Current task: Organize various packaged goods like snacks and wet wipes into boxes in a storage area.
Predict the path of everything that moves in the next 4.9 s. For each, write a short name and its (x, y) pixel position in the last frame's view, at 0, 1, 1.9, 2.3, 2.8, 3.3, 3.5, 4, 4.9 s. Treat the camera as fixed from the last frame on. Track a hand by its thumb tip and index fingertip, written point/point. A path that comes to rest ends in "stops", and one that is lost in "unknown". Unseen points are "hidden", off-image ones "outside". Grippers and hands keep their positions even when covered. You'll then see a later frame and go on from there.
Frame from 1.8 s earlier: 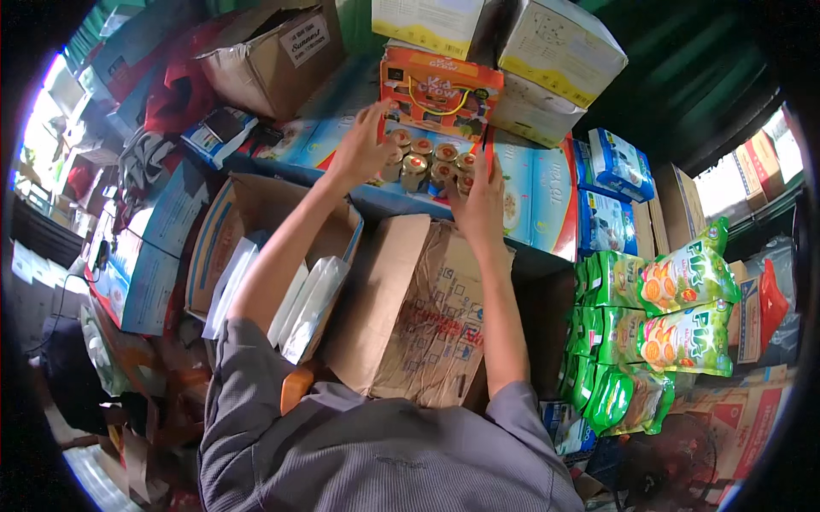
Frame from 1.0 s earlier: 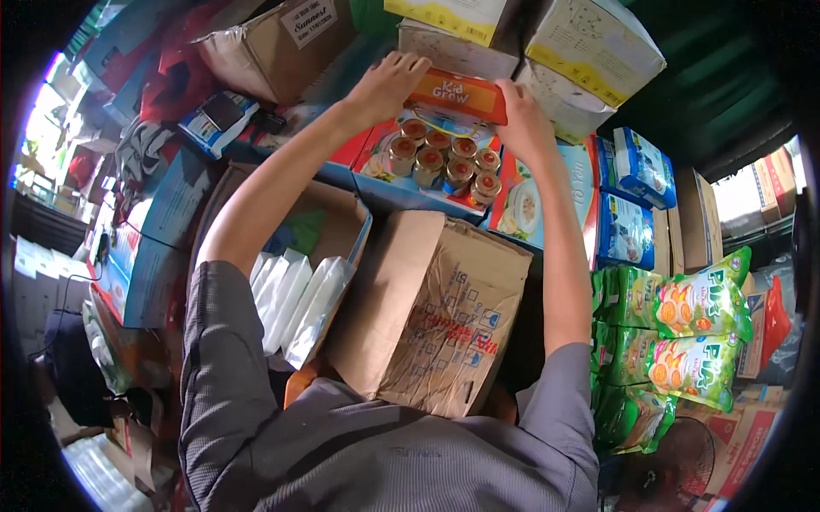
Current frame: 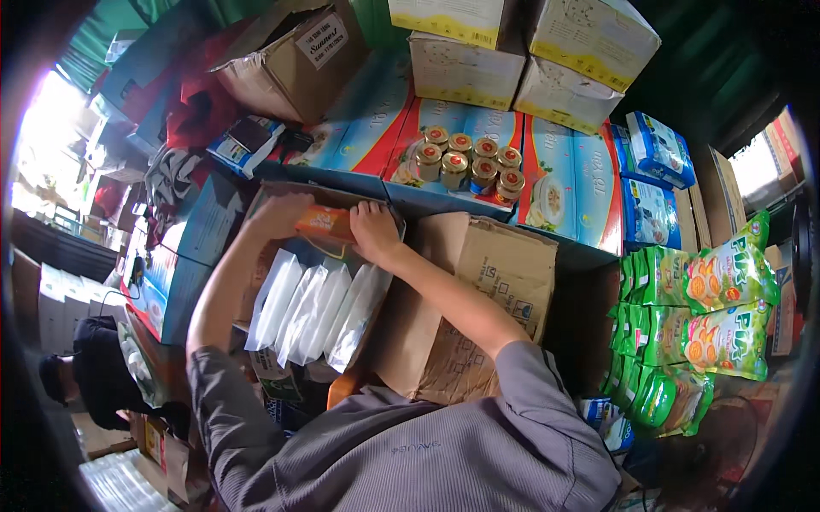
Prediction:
orange Kid Grow carton: (328, 225) (343, 236) stops
small gold-lidded jar: (483, 174) (483, 174) (479, 180) (473, 183) (412, 199) (353, 213) (363, 214) hidden hidden
small gold-lidded jar: (510, 184) (510, 184) (505, 190) (491, 193) (440, 214) (376, 218) (385, 221) (383, 234) (383, 234)
small gold-lidded jar: (428, 160) (428, 160) (428, 160) (428, 160) (428, 160) (428, 160) (428, 160) (427, 160) (308, 203)
small gold-lidded jar: (454, 169) (454, 169) (454, 169) (454, 169) (454, 169) (454, 169) (454, 169) (453, 166) (331, 202)
left hand: (298, 231)/(312, 200) (352, 184)/(355, 169) (480, 176)/(487, 156) (483, 168)/(484, 148) (412, 199)/(418, 158) (359, 223)/(357, 202) (355, 217)/(360, 200) (412, 169)/(409, 146) (314, 212)/(313, 195)
right hand: (358, 238)/(358, 213) (377, 201)/(381, 187) (495, 193)/(516, 175) (489, 199)/(504, 182) (429, 222)/(440, 199) (374, 215)/(374, 212) (384, 217)/(381, 209) (448, 171)/(464, 152) (327, 218)/(335, 194)

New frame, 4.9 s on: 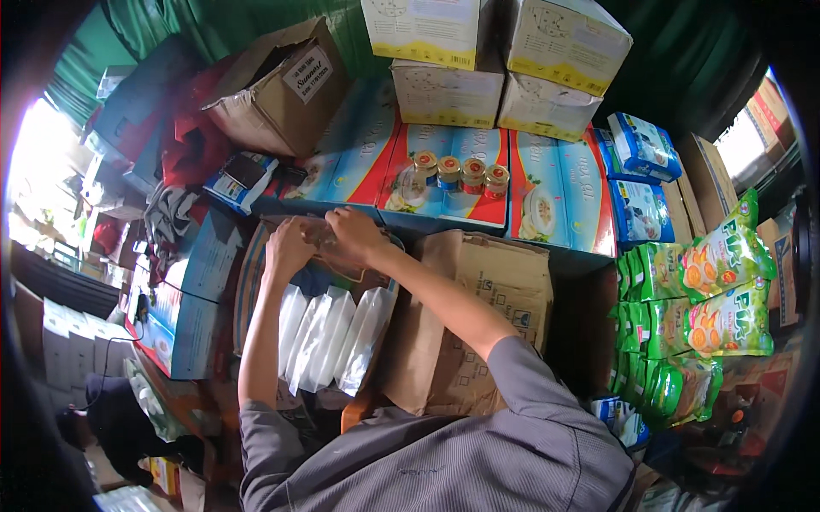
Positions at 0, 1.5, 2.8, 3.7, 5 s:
small gold-lidded jar: (307, 236) (325, 236) hidden (324, 233) (324, 233)
small gold-lidded jar: (424, 166) (424, 166) (424, 166) (311, 213) (307, 227)
small gold-lidded jar: (497, 178) (497, 178) (501, 180) (472, 177) (479, 177)
left hand: (314, 244)/(311, 227) (353, 254)/(326, 226) (365, 164)/(363, 154) (317, 213)/(300, 197) (446, 175)/(454, 149)
right hand: (327, 249)/(332, 225) (405, 174)/(410, 171) (489, 185)/(504, 173) (460, 190)/(466, 163) (468, 186)/(476, 160)

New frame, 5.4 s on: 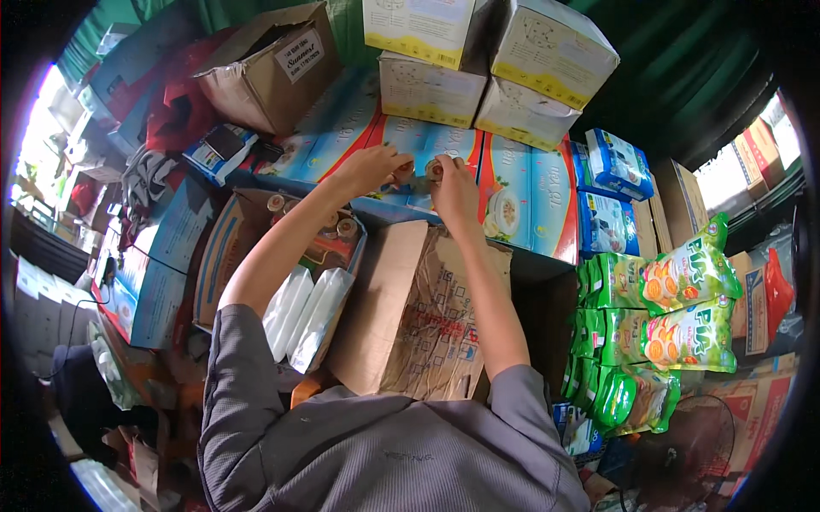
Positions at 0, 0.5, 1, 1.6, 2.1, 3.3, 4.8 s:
small gold-lidded jar: (401, 174) (322, 209) (318, 208) (306, 203) stops
small gold-lidded jar: (420, 183) (337, 212) (328, 211) stops
small gold-lidded jar: (434, 170) (356, 206) (343, 213) stops
green orange-print pouch: (638, 399) (638, 399) (638, 399) (638, 399) (638, 399) (638, 399) (648, 447)
left hand: (393, 175)/(407, 161) (320, 211)/(338, 195) (318, 217)/(335, 191) (310, 211)/(320, 182) (310, 221)/(315, 177) (446, 358)/(462, 349) (593, 422)/(630, 408)
right hand: (434, 182)/(441, 159) (355, 224)/(361, 196) (343, 227)/(347, 202) (342, 228)/(353, 184) (346, 232)/(360, 186) (432, 328)/(432, 295) (582, 453)/(608, 453)

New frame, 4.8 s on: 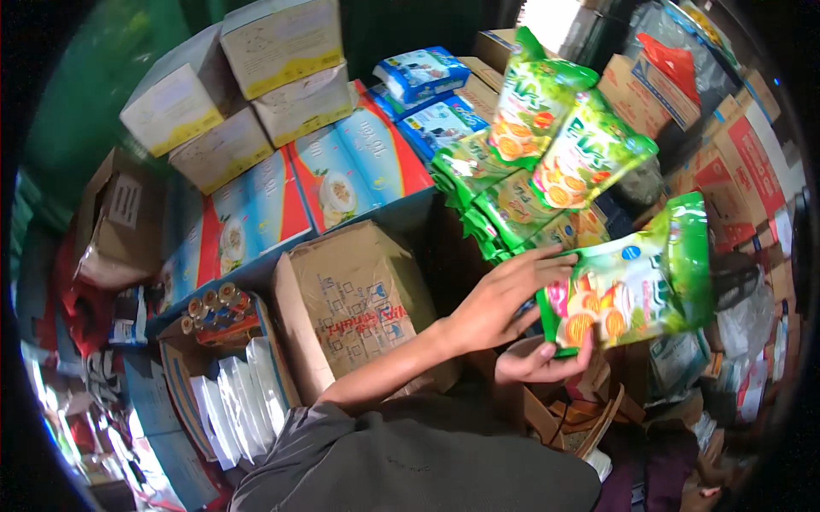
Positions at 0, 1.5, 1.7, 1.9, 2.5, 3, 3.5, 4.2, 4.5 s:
green orange-print pouch: (621, 292) (337, 144) stops
green orange-print pouch: (587, 156) (587, 156) (587, 156) (587, 156) (593, 153) (620, 181) (608, 193) (301, 164) (300, 176)
left hand: (539, 309)/(562, 272) (347, 191)/(331, 161) (332, 186)/(304, 158) (336, 188)/(317, 160) (541, 239)/(552, 190) (551, 261)/(574, 214) (521, 290)/(494, 183) (297, 208)/(288, 212) (308, 218)/(282, 217)
right hand: (552, 345)/(586, 324) (359, 200)/(372, 162) (369, 215)/(376, 173) (461, 223)/(479, 206) (595, 199)/(604, 191) (618, 227)/(622, 224) (585, 244)/(609, 222) (325, 200)/(329, 172) (315, 221)/(321, 176)

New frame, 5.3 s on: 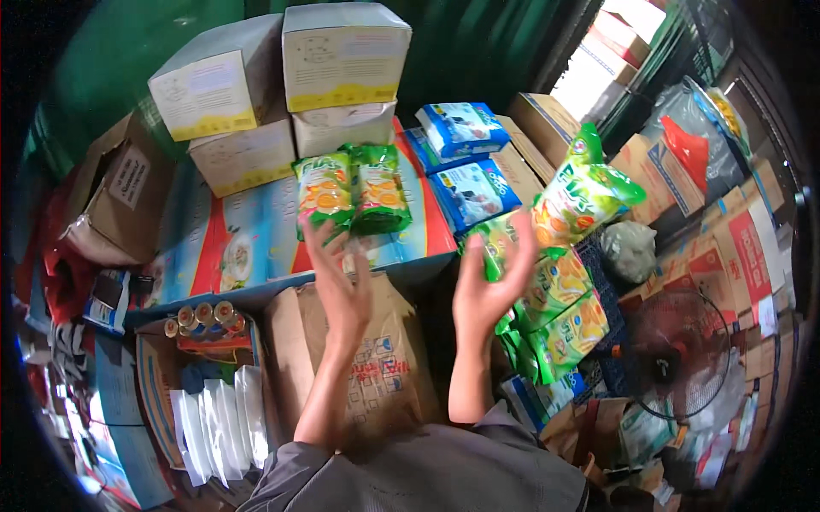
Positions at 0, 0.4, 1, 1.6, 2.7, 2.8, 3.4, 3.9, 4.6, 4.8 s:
green orange-print pouch: (582, 195) (580, 193) (473, 172) (261, 218) (275, 210) (275, 210) (275, 210) (275, 210) (275, 210) (270, 203)
flat green orange-print packet: (568, 335) (568, 335) (568, 335) (568, 335) (568, 335) (568, 335) (571, 336) (590, 343) (215, 242) (215, 237)
left hand: (363, 253)/(308, 218) (514, 252)/(511, 214) (447, 244)/(397, 185) (254, 231)/(234, 232) (316, 225)/(292, 201) (392, 255)/(383, 221) (527, 396)/(556, 366) (526, 393)/(551, 335) (252, 273)/(208, 248) (240, 252)/(203, 235)
right hand: (477, 238)/(523, 217) (565, 197)/(637, 215) (476, 212)/(543, 171) (266, 288)/(280, 242) (424, 305)/(425, 283) (532, 337)/(541, 320) (581, 347)/(577, 333) (595, 364)/(615, 342) (271, 242)/(264, 203) (284, 252)/(268, 222)

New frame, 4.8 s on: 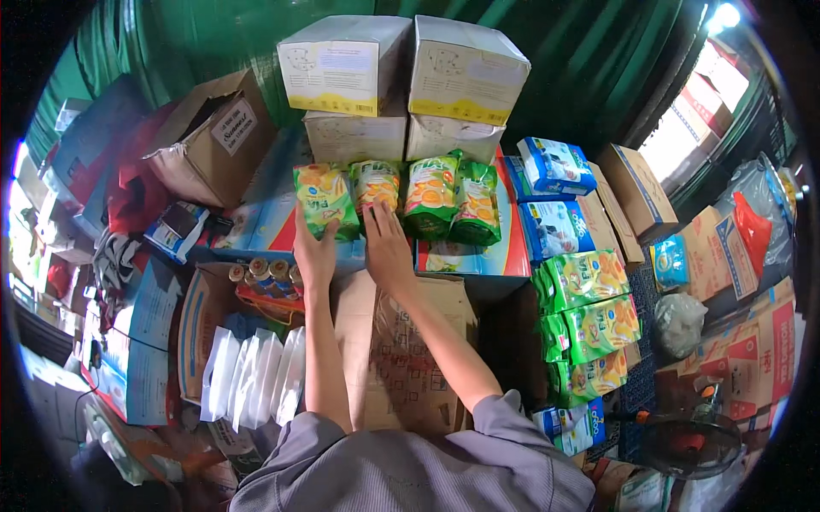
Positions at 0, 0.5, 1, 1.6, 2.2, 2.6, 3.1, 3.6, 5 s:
green orange-print pouch: (375, 188) (412, 196) (418, 197) (418, 197) (418, 197) (418, 197) (418, 197) (418, 197) hidden
flat green orange-print packet: (325, 200) (363, 200) (362, 205) (362, 205) (362, 205) (362, 205) (362, 205) (362, 205) hidden
flat green orange-print packet: (600, 328) (600, 328) (600, 328) (601, 327) (606, 310) (413, 207) (362, 180) (354, 179) (354, 179)
flat green orange-print packet: (586, 278) (586, 278) (586, 278) (586, 278) (586, 278) (586, 278) (586, 278) (586, 278) (378, 178)
left hand: (334, 223)/(302, 198) (361, 222)/(338, 200) (366, 217)/(331, 192) (532, 326)/(544, 299) (527, 333)/(533, 285) (383, 254)/(372, 230) (345, 205)/(336, 195) (348, 214)/(321, 195) (363, 232)/(338, 207)
right hand: (377, 235)/(370, 203) (382, 246)/(383, 225) (414, 273)/(414, 252) (568, 340)/(605, 326) (558, 350)/(582, 340) (412, 271)/(417, 239) (368, 226)/(364, 195) (441, 253)/(465, 218) (390, 231)/(391, 205)

